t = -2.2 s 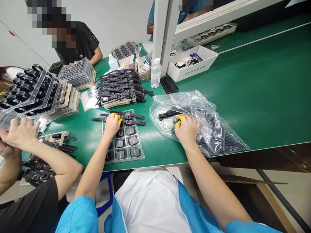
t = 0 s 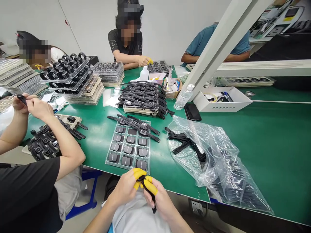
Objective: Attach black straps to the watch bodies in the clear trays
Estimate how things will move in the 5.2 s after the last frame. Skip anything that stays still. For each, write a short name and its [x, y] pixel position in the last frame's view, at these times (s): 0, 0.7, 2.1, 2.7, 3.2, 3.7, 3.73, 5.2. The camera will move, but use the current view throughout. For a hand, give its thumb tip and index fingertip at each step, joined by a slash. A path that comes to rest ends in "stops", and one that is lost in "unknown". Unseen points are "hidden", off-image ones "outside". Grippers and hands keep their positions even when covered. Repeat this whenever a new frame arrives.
black watch body: [141, 179] [142, 179] [140, 181] [141, 181] [141, 181] [124, 165] [122, 164] [132, 132]
black watch strap pair: [151, 196] [151, 197] [140, 193] [141, 190] [141, 191] [138, 171] [137, 169] [141, 136]
left hand: [137, 182]/[147, 175] [140, 182]/[148, 178] [132, 184]/[145, 175] [138, 185]/[147, 176] [140, 187]/[148, 176] [119, 166]/[124, 167] [119, 163]/[124, 164] [118, 132]/[120, 131]
right hand: [145, 179]/[144, 188] [145, 177]/[144, 187] [142, 181]/[141, 187] [144, 180]/[144, 185] [145, 179]/[143, 185] [155, 171]/[152, 169] [159, 167]/[157, 164] [176, 152]/[178, 145]

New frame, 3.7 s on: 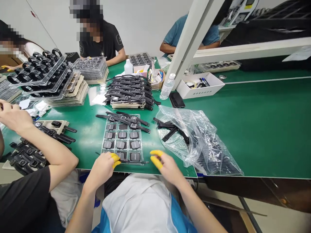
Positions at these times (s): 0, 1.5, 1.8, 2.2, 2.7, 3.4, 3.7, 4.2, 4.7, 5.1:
black watch body: [117, 161] [124, 127] stops
black watch strap pair: [132, 162] [133, 130] stops
black watch body: [111, 126] [110, 133] [111, 134] [121, 155] [131, 167] [135, 173] [135, 174] [133, 173] [101, 160] [133, 175]
black watch strap pair: [169, 135] [168, 137] [170, 139] [177, 138] [146, 179] [141, 187] [142, 188] [142, 187] [122, 174] [137, 186]
left hand: [113, 161]/[119, 160] [110, 131]/[111, 129] [112, 128]/[112, 128] [125, 156]/[125, 155] [134, 170]/[136, 165] [132, 179]/[140, 168] [136, 180]/[142, 168] [136, 178]/[138, 167] [104, 160]/[105, 158] [131, 180]/[140, 168]
right hand: [152, 156]/[150, 154] [166, 140]/[167, 133] [167, 141]/[167, 135] [178, 136]/[175, 134] [151, 161]/[147, 175] [136, 173]/[140, 182] [138, 172]/[142, 180] [139, 171]/[139, 179] [135, 175]/[137, 185] [133, 177]/[134, 183]

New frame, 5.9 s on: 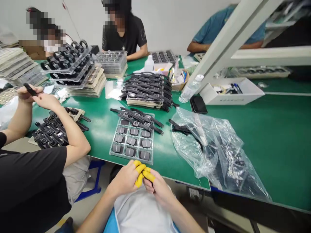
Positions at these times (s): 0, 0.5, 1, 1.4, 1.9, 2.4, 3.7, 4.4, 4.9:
black watch body: [142, 175] [132, 155] [118, 129] [123, 116] [123, 118] [123, 121] stops
black watch strap pair: [149, 183] [141, 160] [129, 135] [134, 120] [133, 124] stops
black watch body: [146, 133] [146, 133] [146, 133] [146, 133] [146, 133] [147, 131] [144, 171] stops
black watch strap pair: hidden [185, 126] [184, 125] [183, 125] [185, 125] [187, 127] [148, 185] [148, 182] [149, 184]
left hand: [140, 176]/[146, 169] [129, 157]/[133, 152] [114, 131]/[116, 129] [120, 118]/[121, 118] [126, 118]/[125, 118] [147, 134]/[146, 133] [140, 174]/[148, 167] [143, 175]/[147, 165] [143, 175]/[147, 168]
right hand: [143, 169]/[145, 176] [140, 165]/[142, 164] [180, 130]/[181, 126] [183, 130]/[186, 122] [189, 131]/[191, 128] [186, 130]/[188, 127] [144, 175]/[145, 184] [147, 170]/[149, 180] [144, 169]/[147, 178]

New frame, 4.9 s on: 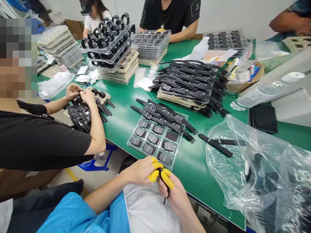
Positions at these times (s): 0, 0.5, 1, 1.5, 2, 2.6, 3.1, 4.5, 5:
black watch body: [160, 171] [147, 153] [147, 148] [161, 168] [160, 172] [162, 171] [164, 175] stops
black watch strap pair: [166, 188] [160, 173] [150, 164] [166, 181] [167, 185] [169, 186] [169, 187] [168, 189] [170, 192]
left hand: [159, 175]/[165, 169] [151, 155]/[149, 151] [151, 150]/[152, 145] [155, 169]/[168, 165] [156, 174]/[165, 169] [158, 173]/[167, 168] [158, 178]/[161, 177] [161, 181]/[165, 177] [161, 179]/[169, 177]

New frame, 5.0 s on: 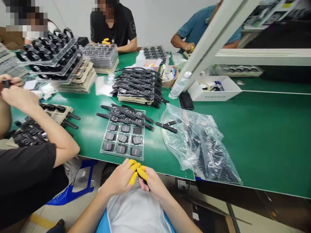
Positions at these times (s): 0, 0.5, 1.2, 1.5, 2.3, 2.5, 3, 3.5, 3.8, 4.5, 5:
black watch body: [137, 171] [138, 169] [136, 166] [137, 166] [133, 162] [122, 154] [139, 130] stops
black watch strap pair: [145, 183] [145, 180] [143, 175] [145, 176] [143, 167] [139, 159] [148, 135] stops
black watch body: [125, 129] [125, 129] [125, 129] [125, 129] [125, 129] [125, 129] [125, 129] [125, 129] [125, 130] [134, 163] [137, 163]
black watch strap pair: [167, 127] [167, 127] [167, 127] [167, 127] [167, 127] [167, 127] [167, 127] [168, 127] [169, 133] [140, 175] [142, 174]
left hand: [136, 175]/[142, 170] [136, 173]/[144, 163] [134, 171]/[144, 161] [134, 170]/[144, 161] [128, 165]/[135, 154] [121, 155]/[126, 152] [129, 123]/[132, 123] [126, 130]/[125, 129] [125, 131]/[126, 130] [131, 164]/[141, 158] [133, 167]/[141, 157]
right hand: [137, 167]/[138, 176] [139, 164]/[138, 173] [138, 164]/[138, 172] [139, 166]/[140, 172] [138, 169]/[138, 169] [144, 165]/[143, 164] [152, 135]/[151, 134] [174, 134]/[176, 129] [173, 136]/[174, 135] [135, 167]/[135, 171] [139, 164]/[138, 168]

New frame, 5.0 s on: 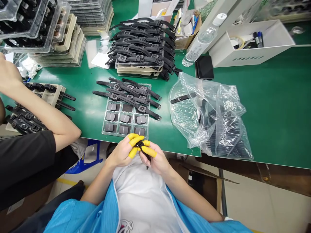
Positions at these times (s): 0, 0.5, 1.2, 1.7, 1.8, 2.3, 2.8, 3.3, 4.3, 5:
black watch body: [140, 144] [139, 148] [104, 134] [137, 150] [137, 149] [139, 148] [140, 148] [122, 137] [126, 105] [127, 105]
black watch strap pair: [146, 156] [148, 160] [125, 145] [138, 157] [137, 157] [145, 156] [143, 157] [137, 143] [136, 110] [137, 110]
left hand: [136, 148]/[144, 138] [137, 150]/[145, 144] [108, 133]/[106, 132] [132, 150]/[143, 143] [132, 150]/[143, 143] [136, 152]/[144, 142] [137, 152]/[147, 144] [121, 139]/[126, 135] [118, 100]/[117, 99] [109, 107]/[110, 106]
right hand: [142, 146]/[141, 149] [141, 148]/[142, 153] [138, 153]/[140, 161] [136, 151]/[139, 155] [138, 150]/[140, 154] [140, 149]/[143, 153] [141, 149]/[142, 153] [143, 149]/[141, 149] [175, 99]/[178, 95] [181, 98]/[184, 98]

